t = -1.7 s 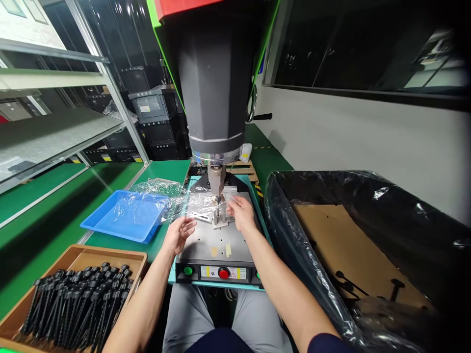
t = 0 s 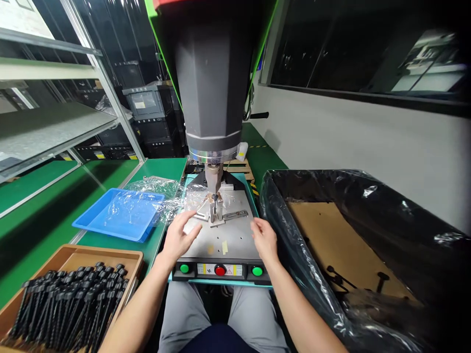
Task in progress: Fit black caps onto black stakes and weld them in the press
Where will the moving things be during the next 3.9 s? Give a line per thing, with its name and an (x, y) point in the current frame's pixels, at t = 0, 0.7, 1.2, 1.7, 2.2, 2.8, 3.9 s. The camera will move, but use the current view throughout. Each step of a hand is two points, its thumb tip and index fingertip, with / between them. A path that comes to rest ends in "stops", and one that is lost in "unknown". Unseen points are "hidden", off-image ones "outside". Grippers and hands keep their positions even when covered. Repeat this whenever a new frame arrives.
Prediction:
black plastic stake: (215, 207) (215, 207) (215, 207) (215, 207) (215, 207) (214, 204) (205, 249)
left hand: (200, 228)/(198, 214) (182, 266)/(175, 256) (182, 268)/(175, 255) (188, 246)/(185, 240) (202, 214)/(207, 218) (199, 204)/(202, 208) (209, 258)/(209, 258)
right hand: (251, 222)/(252, 219) (259, 270)/(269, 253) (258, 271)/(269, 252) unknown

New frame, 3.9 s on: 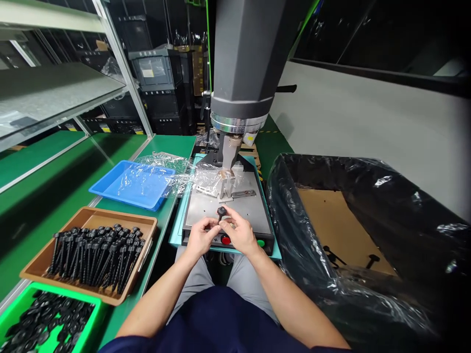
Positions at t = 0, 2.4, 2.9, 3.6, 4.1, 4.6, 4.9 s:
black plastic stake: hidden hidden hidden (249, 240) (230, 243) (228, 243) (235, 245)
left hand: (221, 226)/(220, 226) (76, 332)/(74, 343) unknown

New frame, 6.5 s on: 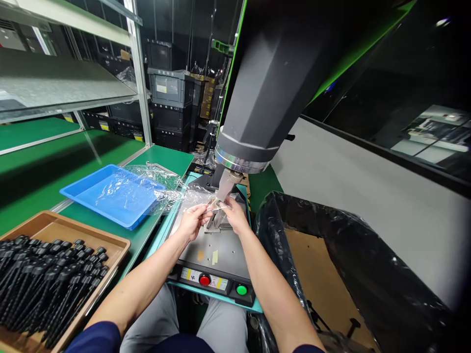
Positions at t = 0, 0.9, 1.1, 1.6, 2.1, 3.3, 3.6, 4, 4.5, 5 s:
left hand: (207, 206)/(207, 205) (208, 206)/(207, 206) (208, 207)/(206, 207) (207, 213)/(207, 215) (215, 210)/(211, 215) (201, 234)/(198, 235) (165, 256)/(159, 244) (169, 262)/(163, 246) (168, 264)/(163, 246) (176, 243)/(173, 235)
right hand: (220, 203)/(219, 197) (234, 209)/(237, 204) (235, 209)/(236, 206) (243, 214)/(242, 215) (226, 207)/(227, 199) (227, 218)/(233, 195) (249, 266)/(258, 254) (244, 284)/(255, 269) (243, 284)/(256, 268) (251, 278)/(256, 268)

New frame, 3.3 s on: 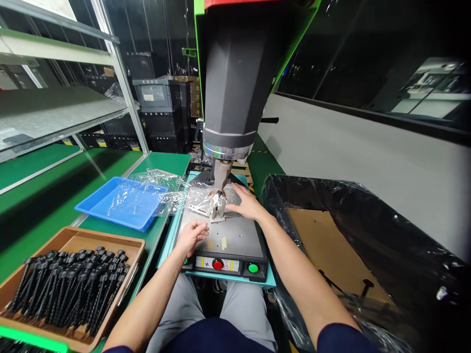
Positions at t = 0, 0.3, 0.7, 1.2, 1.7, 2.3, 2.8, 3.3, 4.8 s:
black plastic stake: (219, 204) (219, 204) (219, 204) (219, 204) (219, 204) (219, 204) (220, 201) (220, 219) (169, 268)
small black cap: (219, 195) hidden hidden hidden hidden hidden hidden (227, 209) (170, 258)
left hand: (206, 224)/(204, 226) (177, 250)/(171, 241) (183, 256)/(175, 243) (182, 257)/(175, 243) (185, 237)/(182, 230) (204, 201)/(208, 205) (208, 198)/(208, 202) (208, 204)/(209, 208) (170, 280)/(174, 274)
right hand: (228, 206)/(230, 185) (256, 246)/(264, 235) (255, 264)/(264, 249) (254, 264)/(265, 249) (260, 257)/(264, 248) (216, 225)/(214, 219) (221, 198)/(223, 190) (226, 210)/(225, 207) (176, 264)/(180, 257)

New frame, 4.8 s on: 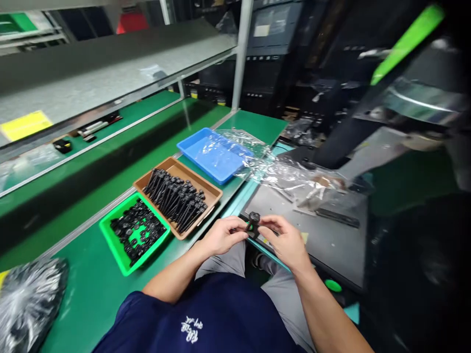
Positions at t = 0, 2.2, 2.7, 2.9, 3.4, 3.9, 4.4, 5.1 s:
black plastic stake: hidden hidden outside (359, 291) (291, 271) (290, 257) (292, 256) (298, 257)
small black cap: hidden (198, 219) (254, 219) (277, 226) (284, 235) (289, 237) (295, 237) (302, 236)
left hand: (248, 235)/(251, 232) (200, 219)/(201, 212) (254, 220)/(249, 216) (277, 228)/(267, 222) (280, 236)/(275, 232) (284, 235)/(274, 232) (290, 233)/(279, 229) (299, 241)/(291, 232)

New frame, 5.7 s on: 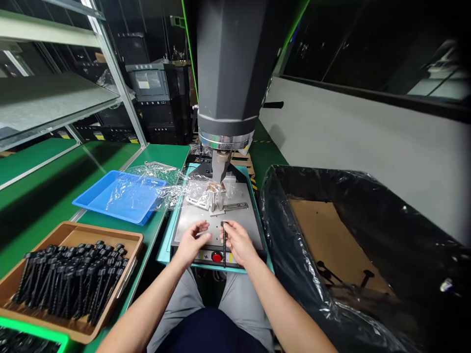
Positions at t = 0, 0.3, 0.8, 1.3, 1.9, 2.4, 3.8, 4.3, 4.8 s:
black plastic stake: (224, 244) (216, 223) (219, 197) stops
small black cap: (223, 224) (215, 206) (221, 188) stops
left hand: (211, 233)/(206, 222) (202, 198)/(201, 200) (208, 198)/(205, 198) (207, 197)/(204, 198) (207, 198)/(204, 199) (212, 194)/(208, 195) (215, 192)/(212, 197) (216, 196)/(213, 199) (183, 243)/(173, 232)
right hand: (224, 224)/(222, 224) (212, 206)/(213, 204) (220, 192)/(221, 186) (219, 187)/(217, 183) (229, 188)/(228, 183) (237, 189)/(241, 185) (236, 188)/(241, 187) (240, 186)/(241, 188) (259, 250)/(269, 240)

